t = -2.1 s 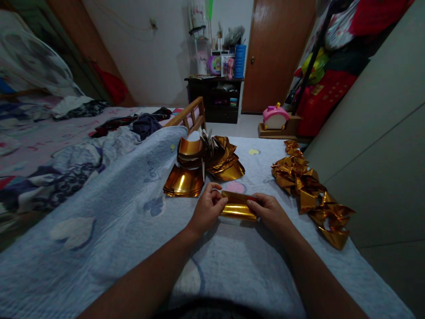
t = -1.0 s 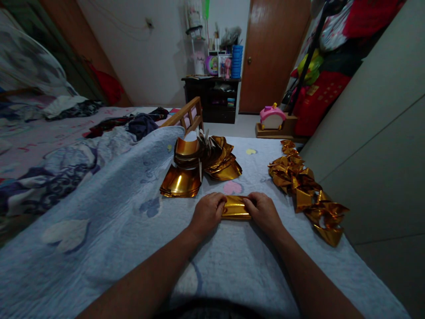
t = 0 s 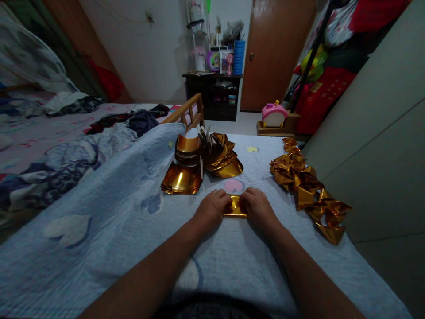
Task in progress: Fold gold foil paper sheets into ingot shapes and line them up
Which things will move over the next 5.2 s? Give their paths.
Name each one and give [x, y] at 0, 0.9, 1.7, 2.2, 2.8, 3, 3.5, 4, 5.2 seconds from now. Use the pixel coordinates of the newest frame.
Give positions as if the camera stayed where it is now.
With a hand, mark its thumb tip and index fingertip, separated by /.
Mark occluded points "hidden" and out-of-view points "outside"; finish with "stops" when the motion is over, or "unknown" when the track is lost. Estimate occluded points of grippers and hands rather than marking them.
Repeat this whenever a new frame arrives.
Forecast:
gold foil paper sheet: [235, 206] [231, 205] [235, 206] [236, 206] [232, 200] [232, 198] stops
left hand: [227, 204]/[231, 208] [224, 213]/[232, 208] [222, 213]/[231, 208] [227, 218]/[231, 208] [228, 206]/[230, 205] [223, 201]/[229, 202] [222, 204]/[229, 204] [226, 211]/[232, 209] [228, 208]/[227, 211]
right hand: [246, 201]/[241, 205] [227, 209]/[238, 203] [249, 214]/[253, 196] [248, 209]/[248, 200] [238, 208]/[237, 208] [247, 206]/[242, 206] [242, 213]/[237, 214] [237, 212]/[234, 214] [237, 207]/[236, 212]

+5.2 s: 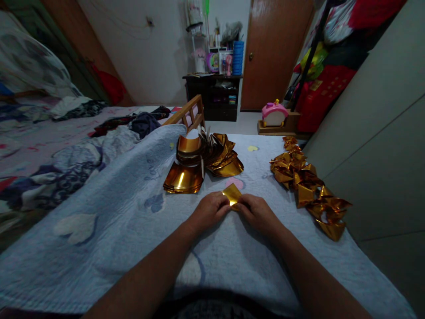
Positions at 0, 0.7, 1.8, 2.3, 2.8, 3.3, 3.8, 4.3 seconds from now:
left hand: [229, 206]/[228, 210] [229, 205]/[226, 209] [226, 206]/[228, 206] [224, 197]/[226, 198] [229, 211]/[231, 213] [227, 211]/[228, 212] [226, 208]/[226, 211] [227, 205]/[225, 210]
right hand: [238, 205]/[237, 210] [239, 204]/[241, 208] [235, 206]/[232, 207] [242, 200]/[236, 202] [243, 212]/[239, 212] [239, 208]/[236, 211] stops

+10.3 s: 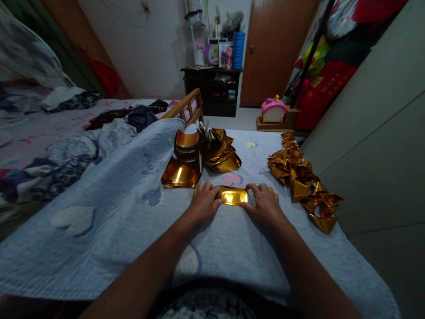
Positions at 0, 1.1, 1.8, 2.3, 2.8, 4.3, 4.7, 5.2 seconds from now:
gold foil paper sheet: [232, 197] [230, 196] [231, 188] [232, 189] [230, 188] [236, 181] [233, 190] [231, 194]
left hand: [220, 200]/[219, 199] [221, 200]/[221, 179] [226, 192]/[225, 187] [225, 190]/[218, 173] [226, 187]/[226, 191] [224, 189]/[219, 179] [225, 198]/[227, 198] [226, 202]/[226, 203]
right hand: [242, 202]/[245, 191] [243, 199]/[241, 198] [242, 194]/[241, 190] [235, 202]/[235, 194] [232, 201]/[232, 196] [237, 195]/[237, 196] [243, 195]/[244, 183] [238, 201]/[235, 204]

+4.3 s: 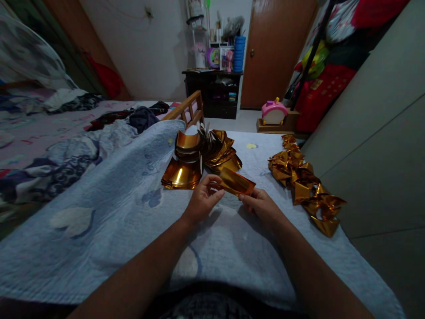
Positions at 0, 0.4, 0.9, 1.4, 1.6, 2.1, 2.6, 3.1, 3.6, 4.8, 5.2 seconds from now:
gold foil paper sheet: [236, 183] [234, 191] [232, 196] stops
left hand: [224, 190]/[220, 181] [226, 200]/[228, 200] [226, 204]/[227, 205] [227, 201]/[225, 206] [226, 201]/[225, 205] [224, 200]/[221, 202] [219, 199]/[222, 199] [224, 199]/[222, 200] [223, 200]/[221, 200] [227, 200]/[220, 200] [216, 200]/[217, 199]
right hand: [238, 196]/[238, 197] [244, 197]/[245, 184] [239, 203]/[236, 206] [240, 200]/[238, 205] [240, 200]/[239, 204] [241, 200]/[240, 201] [242, 201]/[236, 201] [229, 199]/[235, 197] [239, 199]/[245, 192] [238, 200]/[241, 196] [240, 200]/[243, 185]

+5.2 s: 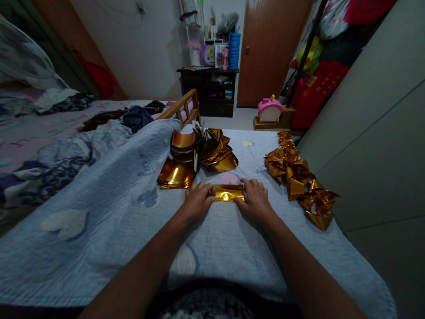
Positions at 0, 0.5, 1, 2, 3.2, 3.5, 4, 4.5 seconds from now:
left hand: [213, 198]/[214, 197] [219, 199]/[216, 180] [219, 199]/[221, 185] [228, 191]/[225, 185] [228, 190]/[229, 189] [223, 186]/[215, 173] [225, 194]/[228, 192] [222, 191]/[223, 187]
right hand: [237, 197]/[240, 182] [240, 197]/[239, 197] [244, 199]/[240, 196] [241, 189]/[239, 189] [242, 185]/[243, 180] [243, 183]/[247, 186] [244, 185]/[245, 183] [236, 200]/[232, 194]

